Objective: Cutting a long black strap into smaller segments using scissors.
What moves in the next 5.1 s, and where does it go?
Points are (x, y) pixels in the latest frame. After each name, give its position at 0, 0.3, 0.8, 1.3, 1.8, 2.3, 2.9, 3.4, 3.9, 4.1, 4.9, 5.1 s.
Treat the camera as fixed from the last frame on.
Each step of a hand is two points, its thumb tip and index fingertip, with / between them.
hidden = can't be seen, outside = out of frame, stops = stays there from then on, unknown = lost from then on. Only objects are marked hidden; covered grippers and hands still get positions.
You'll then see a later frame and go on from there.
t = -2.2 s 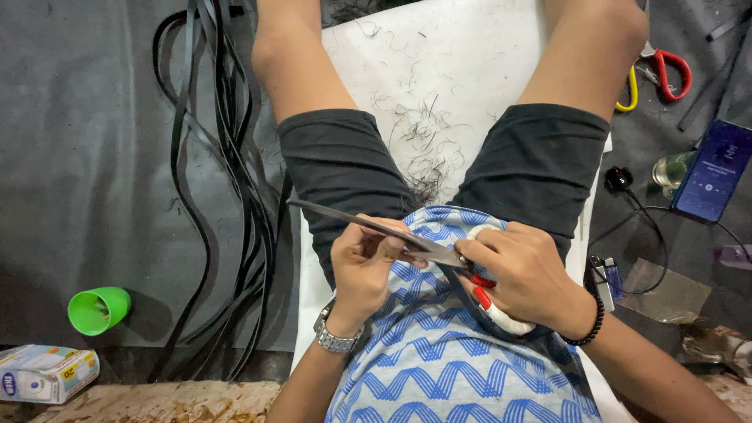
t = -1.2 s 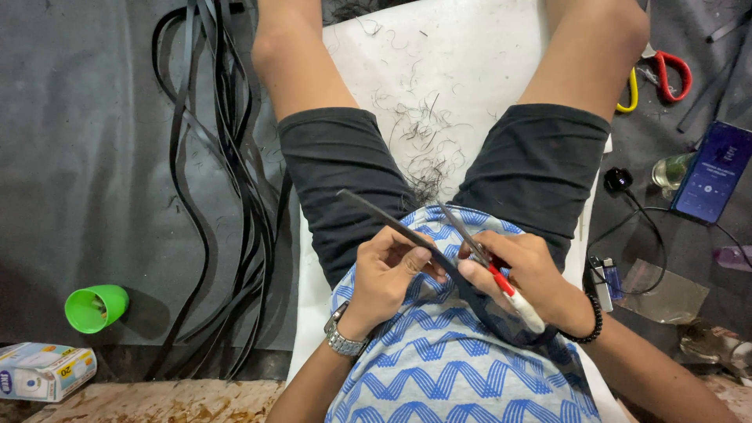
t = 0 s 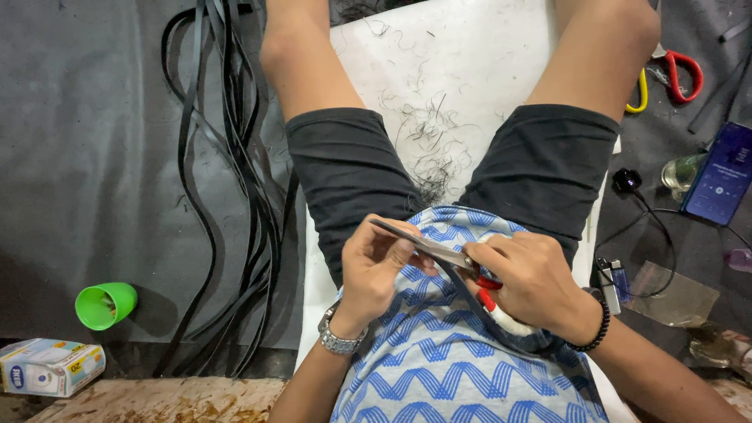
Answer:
scissors with red handles wrapped in white: (470, 267) (473, 265) (473, 264) (481, 262) (522, 203) (541, 220) (541, 220) (541, 220) (541, 220) (541, 220) (524, 209) (522, 212)
long black strap: (454, 276) (454, 276) (455, 280) (455, 286) (466, 270) (447, 242) (339, 271) (395, 217) hidden hidden hidden hidden
left hand: (413, 236)/(415, 238) (427, 247)/(430, 250) (437, 256)/(439, 259) (442, 260)/(443, 259) (418, 238)/(415, 235) (405, 224)/(412, 202) (23, 226)/(25, 213) (6, 203)/(28, 205) (191, 3)/outside (329, 145)/(296, 105) (380, 174)/(372, 145) (373, 173)/(374, 167)
right hand: (467, 274)/(464, 251) (467, 271)/(465, 253) (472, 267)/(464, 248) (478, 266)/(469, 248) (532, 210)/(541, 186) (462, 247)/(449, 263) (637, 314)/(654, 347) unknown

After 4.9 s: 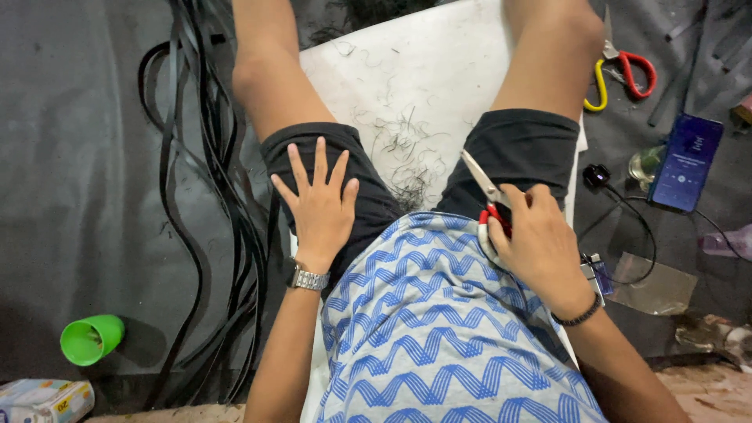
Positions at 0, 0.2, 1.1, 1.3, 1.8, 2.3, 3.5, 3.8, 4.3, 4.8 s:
scissors with red handles wrapped in white: (495, 202) (494, 205) (537, 137) stops
left hand: (354, 179)/(344, 152) (344, 177)/(346, 172) (438, 173)/(440, 166) (466, 204)/(474, 203) (479, 197)/(469, 179) (444, 167)/(436, 149) (359, 166)/(361, 145) (387, 213)/(363, 179) (390, 164)/(399, 135) (412, 174)/(421, 148)
right hand: (493, 221)/(504, 189) (496, 226)/(506, 195) (551, 129)/(523, 116) (550, 130)/(525, 118) stops

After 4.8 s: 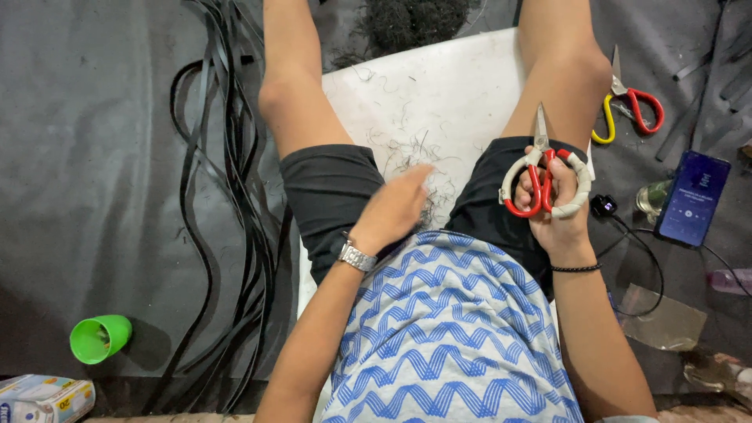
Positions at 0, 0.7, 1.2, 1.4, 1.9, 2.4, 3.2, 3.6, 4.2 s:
small clump of black trimmings: (425, 210) (425, 210) (425, 210) (425, 210) (425, 210) (425, 210) (428, 213) (434, 173) (428, 157)
left hand: (424, 191)/(434, 167) (352, 177)/(365, 201) (333, 201)/(364, 195) (372, 210)/(394, 208) (367, 187)/(346, 164) (372, 194)/(358, 166) (433, 213)/(441, 225) (434, 169)/(448, 156) (403, 148)/(426, 143)

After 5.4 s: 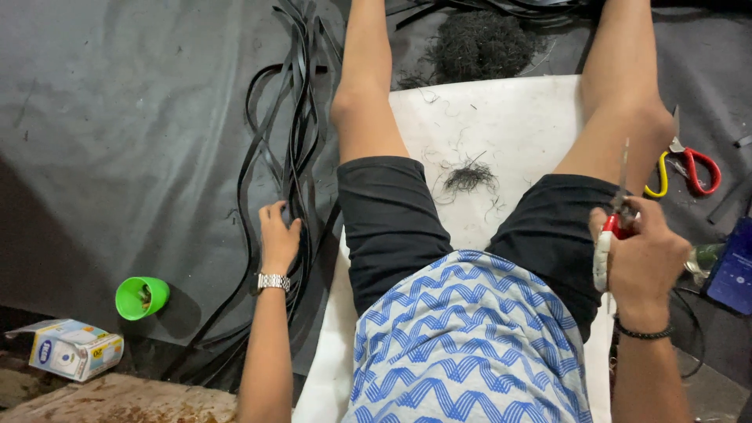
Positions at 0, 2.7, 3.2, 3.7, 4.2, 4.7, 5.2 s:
scissors with red handles wrapped in white: (613, 220) (600, 234) stops
long black strap: hidden (417, 230) (403, 218) (432, 183) (494, 143) (479, 82) (432, 104)
left hand: (290, 213)/(284, 203) (288, 187)/(289, 176) (259, 142)/(264, 144) (212, 11)/(206, 15) (396, 65)/(392, 63) (477, 225)/(481, 216) (419, 182)/(429, 174)

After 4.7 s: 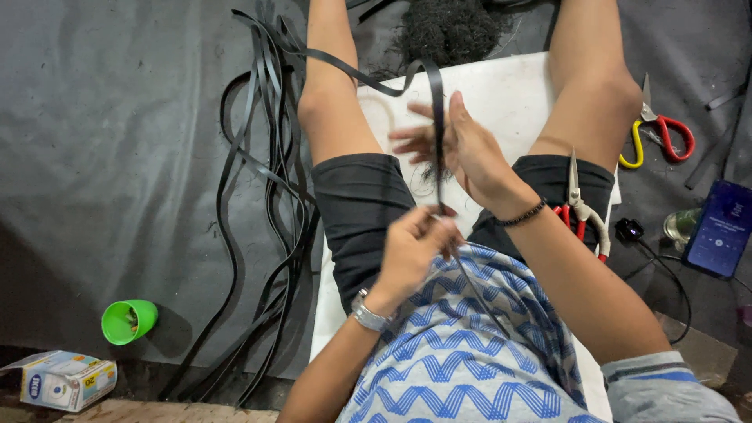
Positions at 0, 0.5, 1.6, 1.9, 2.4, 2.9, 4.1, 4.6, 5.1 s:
scissors with red handles wrapped in white: (577, 209) (577, 209) (558, 209) (558, 211) (563, 215) (474, 261) (486, 284) (478, 290) (479, 294)
long black strap: (432, 76) (388, 102) (439, 145) (436, 148) (433, 152) (441, 153) stops
left hand: (447, 221)/(451, 210) (384, 183)/(395, 173) (405, 240)/(405, 225) (394, 240)/(391, 222) (390, 237)/(386, 219) (414, 241)/(411, 227) (413, 246)/(391, 222) (425, 260)/(401, 235) (427, 262)/(406, 237)
right hand: (462, 95)/(411, 114) (431, 272)/(419, 274) (539, 220)/(570, 194) (559, 217)/(565, 199) (555, 224)/(575, 202) (459, 281)/(467, 241) (467, 290)/(474, 266) (464, 300)/(470, 276) (467, 300)/(471, 280)

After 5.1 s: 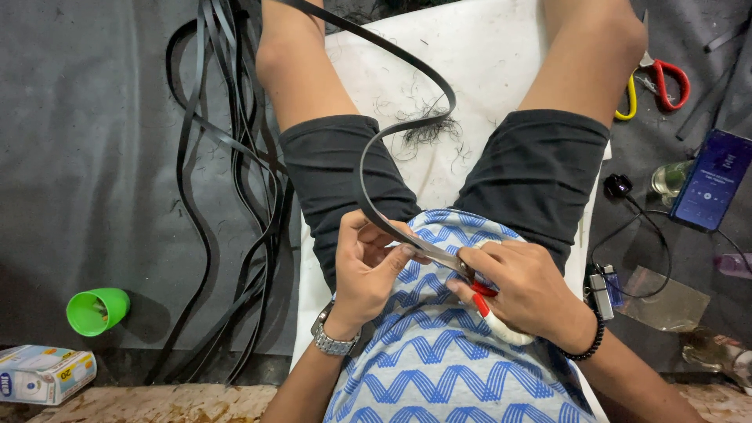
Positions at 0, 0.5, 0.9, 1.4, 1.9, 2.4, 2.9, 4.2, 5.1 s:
scissors with red handles wrapped in white: (468, 275) (470, 275) (471, 275) (471, 285) (466, 288) (467, 287) (470, 281) (473, 282) (492, 279)
long black strap: (425, 121) (430, 123) (433, 134) (422, 131) (418, 133) (419, 134) (422, 135) (399, 131) (406, 137)
left hand: (410, 245)/(385, 218) (428, 257)/(403, 228) (439, 263)/(414, 232) (398, 238)/(394, 221) (407, 256)/(396, 239) (412, 260)/(401, 242) (422, 262)/(414, 252) (412, 248)/(410, 244) (415, 253)/(413, 248)
right hand: (454, 281)/(459, 260) (456, 283)/(460, 260) (463, 282)/(464, 261) (450, 283)/(449, 266) (456, 302)/(458, 269) (455, 296)/(465, 276) (462, 286)/(466, 275) (465, 289)/(465, 271) (469, 279)/(468, 269)

